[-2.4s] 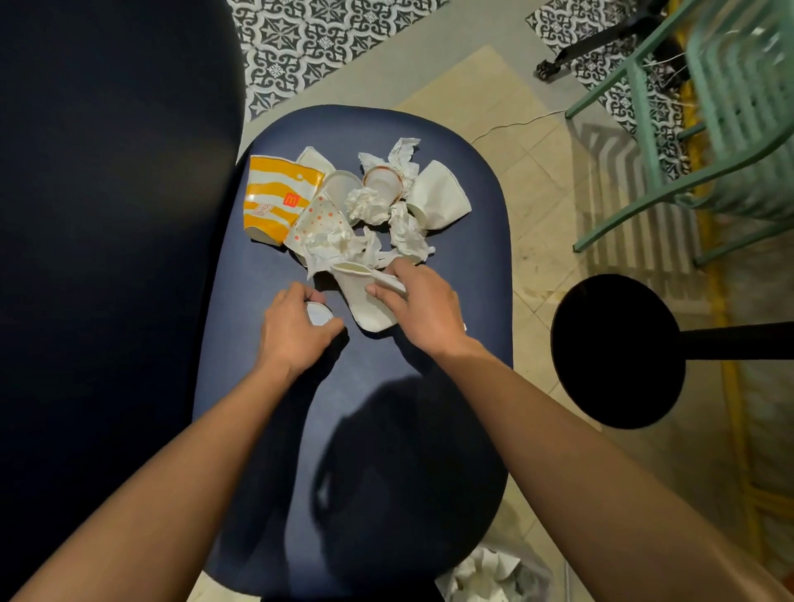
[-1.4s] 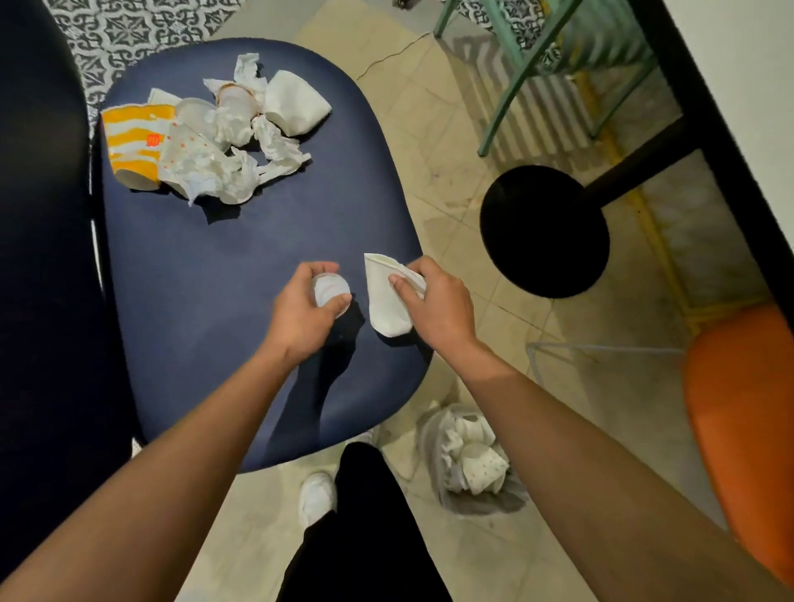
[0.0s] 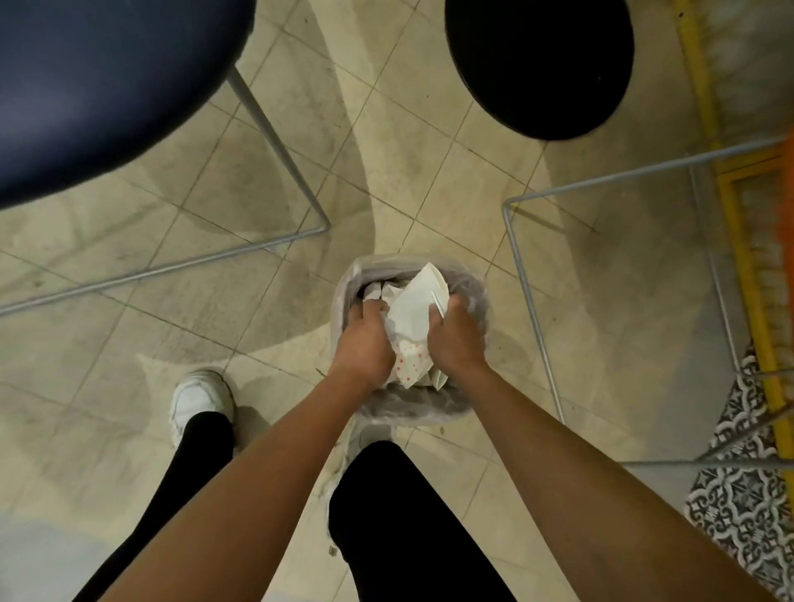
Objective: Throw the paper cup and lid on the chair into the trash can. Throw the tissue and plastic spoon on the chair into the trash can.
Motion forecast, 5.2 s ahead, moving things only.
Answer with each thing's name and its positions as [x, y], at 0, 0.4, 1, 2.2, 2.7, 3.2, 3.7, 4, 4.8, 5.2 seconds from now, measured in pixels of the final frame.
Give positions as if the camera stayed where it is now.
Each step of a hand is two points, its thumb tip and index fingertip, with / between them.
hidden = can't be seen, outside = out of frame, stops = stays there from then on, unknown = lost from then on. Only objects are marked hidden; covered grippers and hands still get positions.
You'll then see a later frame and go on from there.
left hand: [378, 342]/[380, 301] [383, 346]/[378, 297] [370, 321]/[380, 291] unknown
right hand: [437, 301]/[444, 299] [410, 334]/[447, 318] [408, 330]/[447, 301] outside outside outside outside outside outside outside

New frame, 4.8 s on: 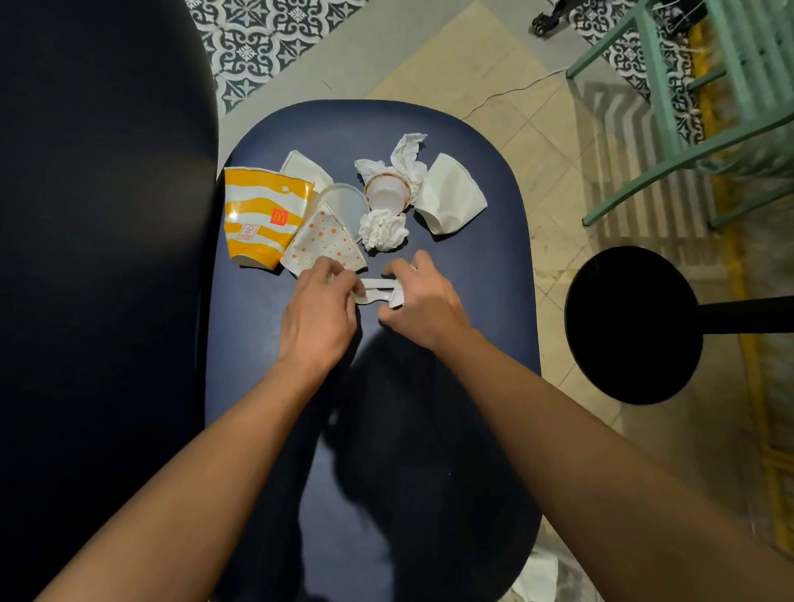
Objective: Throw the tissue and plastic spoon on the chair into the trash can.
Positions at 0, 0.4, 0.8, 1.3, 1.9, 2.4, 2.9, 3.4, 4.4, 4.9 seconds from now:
crumpled white tissue: [345, 285] [345, 290] hidden hidden hidden [470, 425] outside outside outside outside
twisted white tissue: [397, 295] [393, 308] [427, 315] [449, 327] [481, 358] [523, 442] [585, 553] outside outside outside
white plastic spoon and cutlery: [376, 290] [374, 301] [404, 301] [426, 306] [452, 331] [489, 404] [554, 493] [587, 600] hidden hidden
balled-up white tissue: [382, 230] [382, 230] [382, 230] [401, 242] [427, 280] [465, 402] [524, 553] outside [506, 586] outside
left hand: [346, 288]/[357, 287] [355, 278]/[350, 275] [385, 243]/[393, 189] [387, 255]/[388, 227] [426, 290]/[424, 268] [466, 397]/[458, 391] [527, 540]/[521, 537] outside outside/[503, 581] outside/[509, 579]
right hand: [387, 300]/[388, 274] [404, 338]/[405, 318] [433, 327]/[434, 318] [445, 310]/[440, 295] [478, 343]/[477, 327] [515, 423]/[515, 406] [569, 528]/[576, 500] outside outside/[521, 575] outside/[528, 595]

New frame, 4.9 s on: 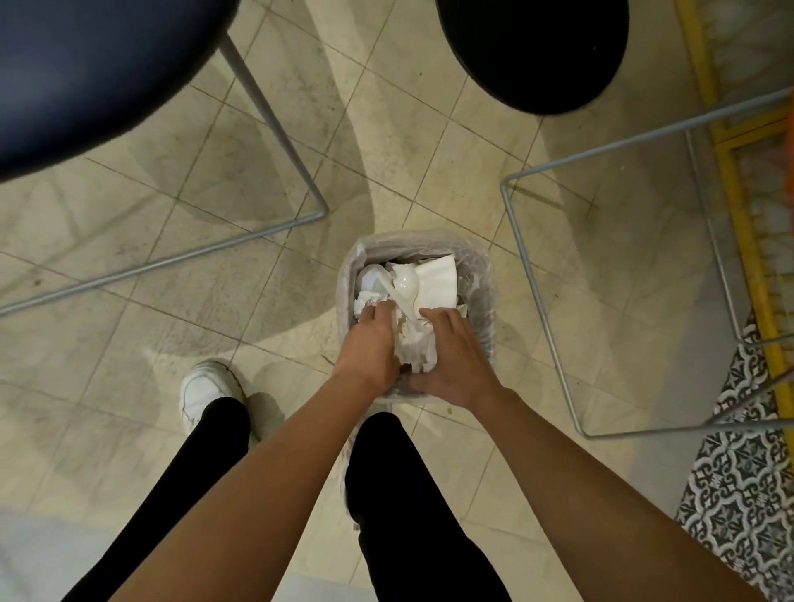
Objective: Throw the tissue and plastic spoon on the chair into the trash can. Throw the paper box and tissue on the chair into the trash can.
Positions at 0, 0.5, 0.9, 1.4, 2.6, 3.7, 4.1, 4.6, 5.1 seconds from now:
left hand: [397, 358]/[389, 301] [369, 305]/[370, 261] [104, 41]/outside unknown
right hand: [394, 381]/[419, 311] [403, 308]/[419, 261] [245, 82]/[271, 12] outside unknown

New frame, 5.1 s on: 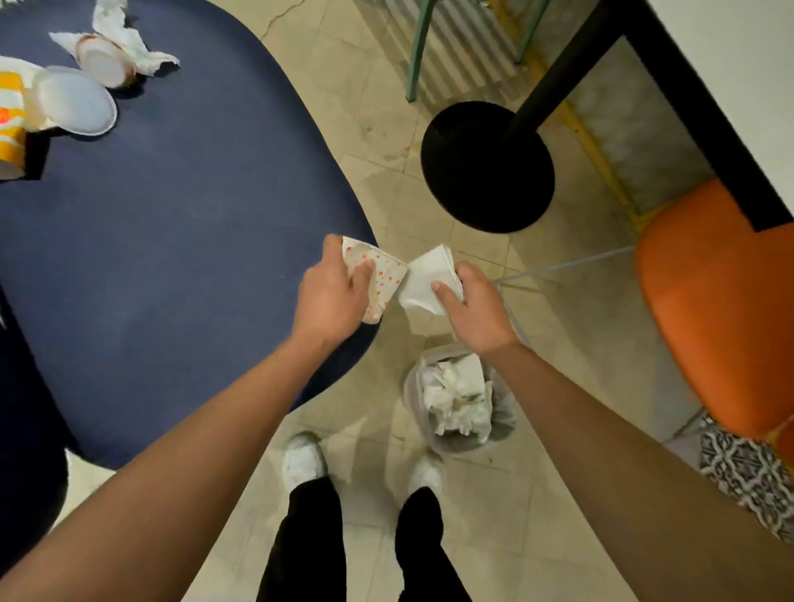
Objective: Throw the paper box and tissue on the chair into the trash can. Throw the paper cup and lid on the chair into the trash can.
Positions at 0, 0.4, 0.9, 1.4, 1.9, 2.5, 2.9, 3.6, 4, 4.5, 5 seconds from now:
flattened polka-dot paper cup: [373, 277] [450, 358] [462, 391] [458, 408] stops
flattened white paper cup: [431, 279] [491, 368] [495, 392] [483, 405] stops
yellow striped paper cup: [10, 124] [10, 124] [10, 124] [10, 124] [10, 124] [10, 124] [10, 124] [10, 124] [10, 124] [10, 124] outside
round translucent plastic lid: [76, 101] [76, 101] [76, 101] [76, 101] [76, 101] [76, 101] [76, 101] [76, 101] [76, 101] [76, 101] [66, 120]
left hand: [366, 254]/[351, 254] [444, 346]/[431, 338] [452, 397]/[445, 384] [444, 411]/[444, 385] [453, 396]/[448, 373] [406, 344]/[398, 316] [262, 253]/[242, 219] [68, 155]/[31, 131] [16, 142]/outside [3, 125]/outside [12, 146]/outside
right hand: [437, 279]/[440, 280] [499, 371]/[498, 367] [500, 394]/[500, 379] [485, 402]/[476, 381] [471, 392]/[473, 374] [422, 328]/[422, 304] [297, 241]/[306, 217] [159, 138]/[172, 123] [115, 111]/[126, 98] [59, 98]/[45, 48] [100, 122]/[64, 91]

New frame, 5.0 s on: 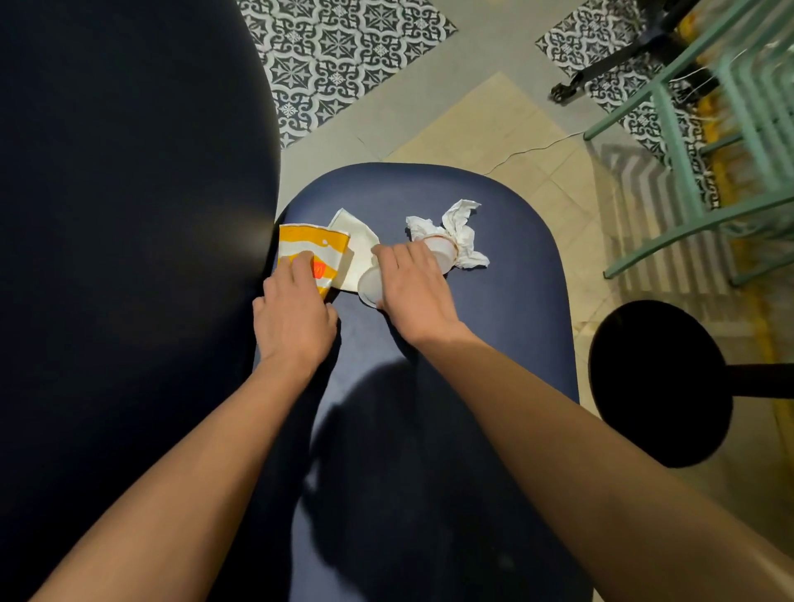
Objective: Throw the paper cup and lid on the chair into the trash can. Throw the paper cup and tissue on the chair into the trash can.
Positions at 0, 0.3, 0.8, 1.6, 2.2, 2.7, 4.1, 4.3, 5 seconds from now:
yellow striped paper cup: [315, 253] [300, 248] [345, 301] [485, 524] outside outside outside stops
round translucent plastic lid: [373, 287] [375, 295] [423, 332] [579, 541] outside outside hidden hidden hidden
left hand: [326, 304]/[306, 261] [302, 301]/[291, 266] [354, 327]/[325, 321] [498, 540]/[460, 549] outside outside outside outside outside/[496, 577]
right hand: [398, 298]/[387, 263] [400, 297]/[383, 279] [424, 330]/[427, 324] [588, 540]/[579, 515] outside outside outside outside outside/[587, 562]

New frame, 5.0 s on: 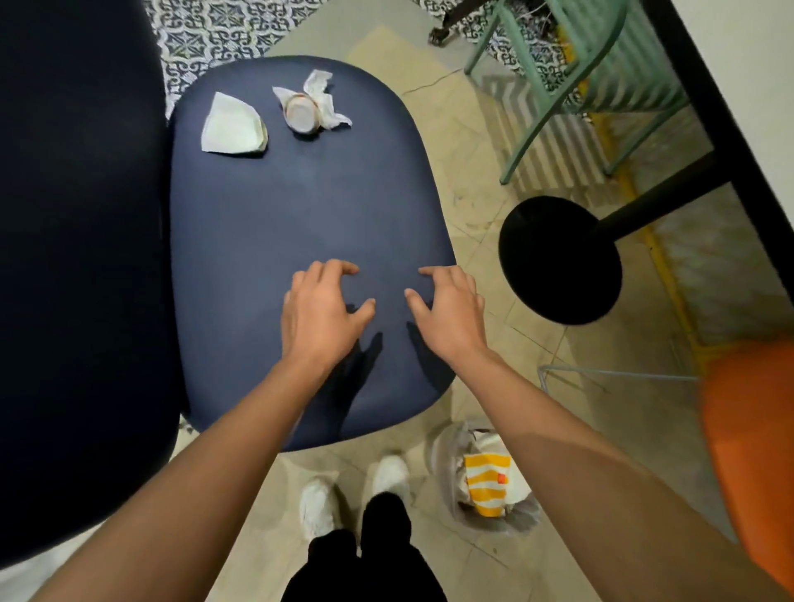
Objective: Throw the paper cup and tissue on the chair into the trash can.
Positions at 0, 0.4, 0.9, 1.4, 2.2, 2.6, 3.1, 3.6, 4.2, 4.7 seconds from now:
small red-rimmed plastic cup: [301, 113] [301, 113] [301, 113] [301, 113] [275, 117] [242, 130] [202, 152] [213, 162] [250, 160] [311, 192]
loosely crumpled white tissue: [320, 99] [320, 99] [320, 99] [320, 99] [302, 109] [296, 132] [246, 101] [257, 124] [327, 135] [392, 191]
flattened white paper cup: [233, 127] [233, 127] [233, 127] [233, 127] [233, 127] [233, 127] [232, 134] [240, 149] [302, 156] [362, 203]
left hand: [371, 297]/[351, 269] [327, 231]/[304, 207] [307, 150]/[281, 122] [313, 121]/[297, 88] [287, 119]/[267, 99] [259, 125]/[232, 114] [214, 141]/[189, 130] [224, 151]/[202, 140] [272, 154]/[242, 142] [336, 189]/[307, 173]
right hand: [410, 285]/[422, 265] [373, 223]/[382, 209] [356, 161]/[356, 132] [342, 115]/[326, 80] [299, 114]/[297, 98] [291, 131]/[299, 134] [241, 98]/[242, 83] [250, 137]/[256, 129] [311, 134]/[318, 140] [377, 187]/[382, 192]

